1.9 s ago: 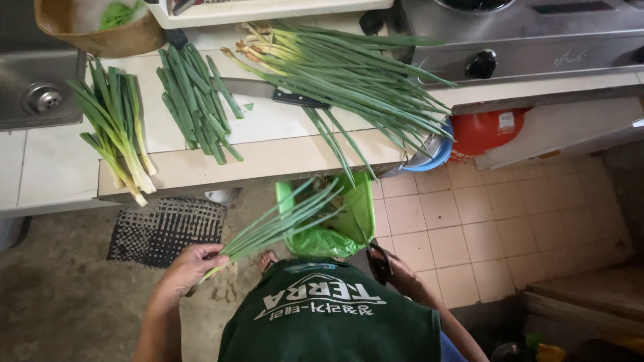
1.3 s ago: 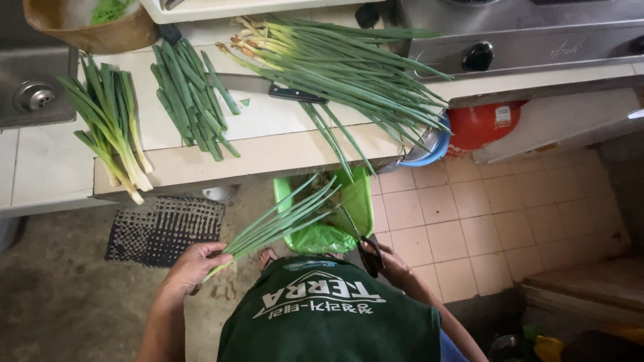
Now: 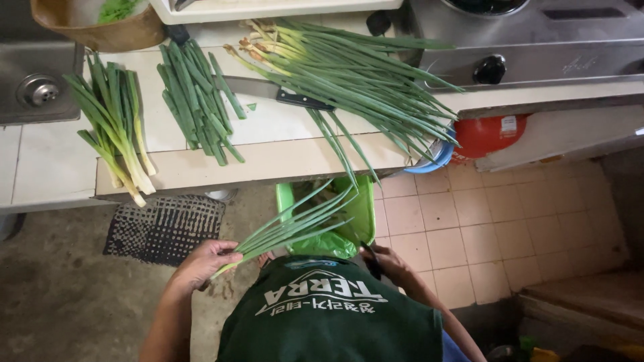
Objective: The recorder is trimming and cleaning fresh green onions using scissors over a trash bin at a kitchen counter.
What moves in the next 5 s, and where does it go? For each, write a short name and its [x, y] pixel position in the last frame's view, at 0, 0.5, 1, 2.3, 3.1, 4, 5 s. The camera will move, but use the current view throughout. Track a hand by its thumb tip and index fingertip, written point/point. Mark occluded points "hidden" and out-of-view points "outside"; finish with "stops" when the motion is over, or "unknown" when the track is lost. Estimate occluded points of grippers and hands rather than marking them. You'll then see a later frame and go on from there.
black-handled scissors: [366, 253] [372, 266] [348, 223] [267, 164] [302, 171] [268, 170] [245, 151]
small bunch of green onions: [266, 239] [257, 246] [217, 149] [203, 150] [200, 147] [198, 150] [194, 148]
left hand: [241, 259]/[241, 248] [215, 266]/[223, 254] [197, 197]/[197, 182] [191, 186]/[194, 184] [183, 184]/[188, 184] [187, 187]/[190, 187] [192, 181]/[198, 186]
right hand: [361, 254]/[365, 259] [375, 271]/[377, 280] [347, 254]/[350, 234] [269, 182]/[279, 175] [301, 200]/[305, 189] [266, 190]/[282, 182] [242, 163]/[263, 161]

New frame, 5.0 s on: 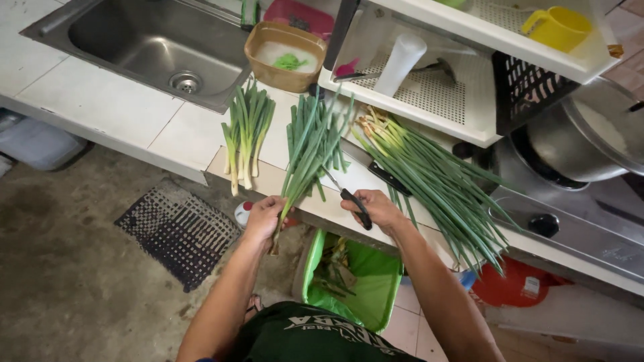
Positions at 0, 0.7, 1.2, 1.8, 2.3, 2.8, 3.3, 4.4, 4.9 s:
black-handled scissors: [346, 195] [368, 198] [347, 209] [348, 194] [348, 186] [377, 180] [375, 206] stops
small bunch of green onions: [301, 176] [295, 173] [299, 174] [316, 191] [314, 199] [252, 163] [269, 146] [383, 195] [398, 211]
left hand: [285, 198]/[287, 204] [272, 203]/[273, 204] [275, 203]/[277, 203] [298, 215]/[298, 220] [307, 210]/[308, 216] [248, 167]/[249, 169] [278, 156]/[262, 144] [370, 201]/[361, 192] [418, 232]/[411, 227]
right hand: [341, 203]/[354, 208] [372, 207]/[368, 209] [349, 222]/[353, 225] [347, 202]/[355, 210] [345, 194]/[356, 203] [389, 186]/[379, 191] [367, 221]/[382, 216] [397, 247]/[394, 244] [404, 288]/[404, 275]

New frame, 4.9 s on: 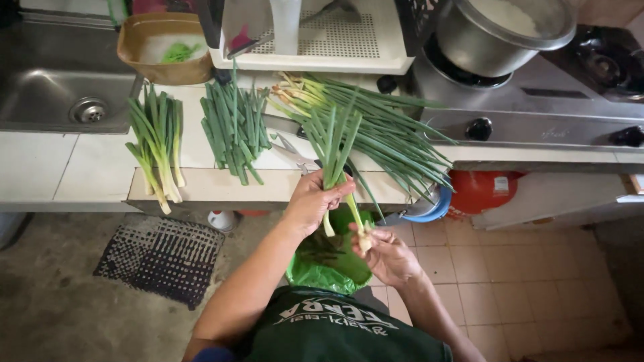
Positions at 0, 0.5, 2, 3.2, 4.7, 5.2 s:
black-handled scissors: [304, 162] [304, 162] [304, 162] [304, 162] [308, 169] [322, 173]
small bunch of green onions: [335, 169] [325, 175] [311, 172] [161, 141] [152, 140] hidden
left hand: [356, 184]/[349, 181] [350, 183]/[343, 182] [316, 169]/[319, 162] [159, 154]/[138, 150] [315, 121]/[326, 115] [308, 121]/[313, 114]
right hand: [369, 238]/[364, 226] [378, 244]/[374, 234] [338, 213]/[321, 208] [333, 227]/[318, 225] [318, 197]/[330, 167] [325, 203]/[334, 166]

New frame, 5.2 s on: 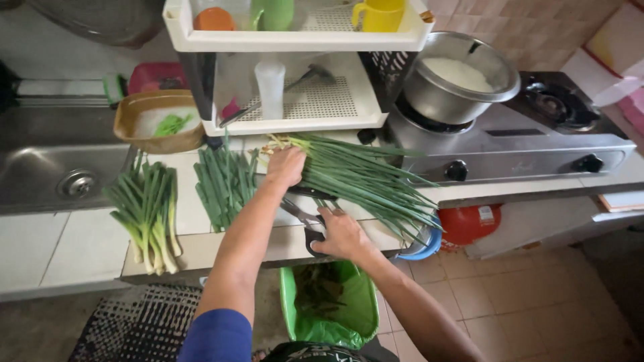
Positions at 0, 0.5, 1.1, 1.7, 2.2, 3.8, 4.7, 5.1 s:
black-handled scissors: [310, 223] [408, 270] [394, 295] [386, 280] [377, 315] [374, 322] [345, 306] [320, 275]
long-leaved green onion stalk: [327, 164] [340, 173] [329, 200] [273, 247] [272, 279] [262, 305] [256, 268] [235, 235]
left hand: [294, 172]/[299, 165] [304, 167]/[303, 167] [299, 203]/[291, 209] [225, 275]/[222, 284] [227, 302]/[224, 311] [224, 320]/[223, 327] [222, 301]/[220, 303] [219, 271]/[219, 273]
right hand: [317, 250]/[322, 213] [412, 287]/[399, 258] [412, 315]/[385, 293] [392, 310]/[383, 275] [380, 337]/[375, 308] [387, 345]/[373, 328] [364, 333]/[347, 302] [326, 301]/[312, 265]

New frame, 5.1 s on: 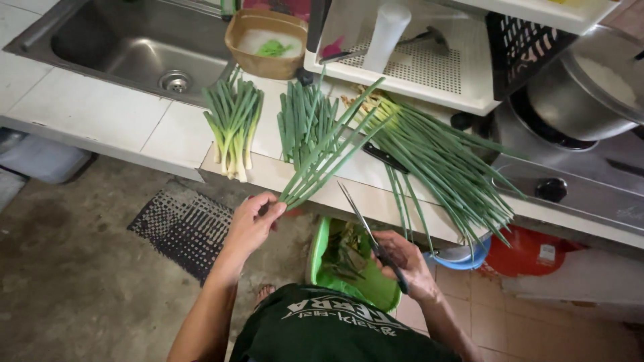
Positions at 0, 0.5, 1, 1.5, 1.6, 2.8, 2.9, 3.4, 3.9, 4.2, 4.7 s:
black-handled scissors: [376, 247] [360, 224] [345, 177] [351, 165] [350, 166] [384, 186] [396, 191] [490, 230] [455, 181] stops
long-leaved green onion stalk: [307, 179] [296, 165] [304, 164] [304, 165] [305, 163] [226, 126] [227, 124] [241, 124] [258, 122] [329, 138] [363, 143]
left hand: [283, 207]/[281, 209] [276, 194]/[275, 203] [294, 184]/[296, 191] [295, 187]/[295, 194] [293, 185]/[294, 192] [223, 123]/[220, 124] [222, 123]/[220, 124] [241, 134]/[231, 137] [271, 130]/[264, 131] [337, 162]/[331, 161] [370, 180]/[361, 176]
right hand: [378, 274]/[371, 235] [356, 239]/[355, 216] [345, 186]/[344, 177] [354, 172]/[350, 170] [350, 172]/[349, 170] [384, 199]/[379, 182] [398, 208]/[393, 187] [494, 246]/[489, 224] [443, 185]/[468, 166] [371, 192]/[361, 186] [359, 202]/[365, 193]

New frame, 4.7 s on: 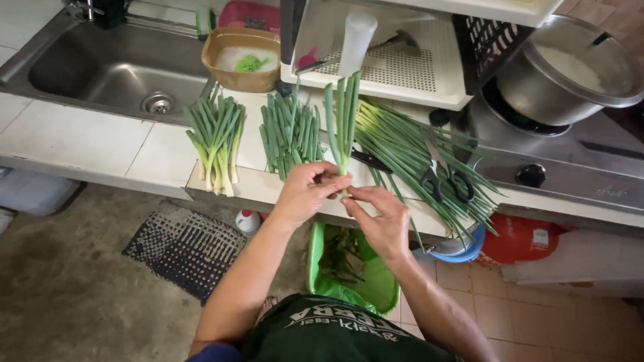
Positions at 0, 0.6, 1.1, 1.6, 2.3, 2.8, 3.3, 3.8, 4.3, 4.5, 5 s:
long-leaved green onion stalk: [342, 146] [321, 163] [333, 167] [375, 187] [385, 199] [380, 200] [375, 197] [365, 194] [358, 197] [358, 195] [373, 204]
left hand: [351, 181]/[343, 177] [335, 175]/[329, 183] [345, 187]/[336, 192] [380, 212]/[371, 214] [386, 223]/[379, 222] [388, 222]/[382, 223] [384, 218]/[382, 218] [379, 212]/[380, 208] [374, 213]/[366, 216] [377, 211]/[366, 215] [388, 224]/[373, 230]
right hand: [343, 203]/[349, 194] [366, 228]/[365, 227] [383, 263]/[373, 251] [375, 255]/[374, 245] [381, 262]/[375, 258] [386, 257]/[381, 249] [387, 243]/[381, 242] [366, 268]/[368, 270] [387, 260]/[385, 250] [389, 251]/[383, 246] [385, 253]/[383, 246]

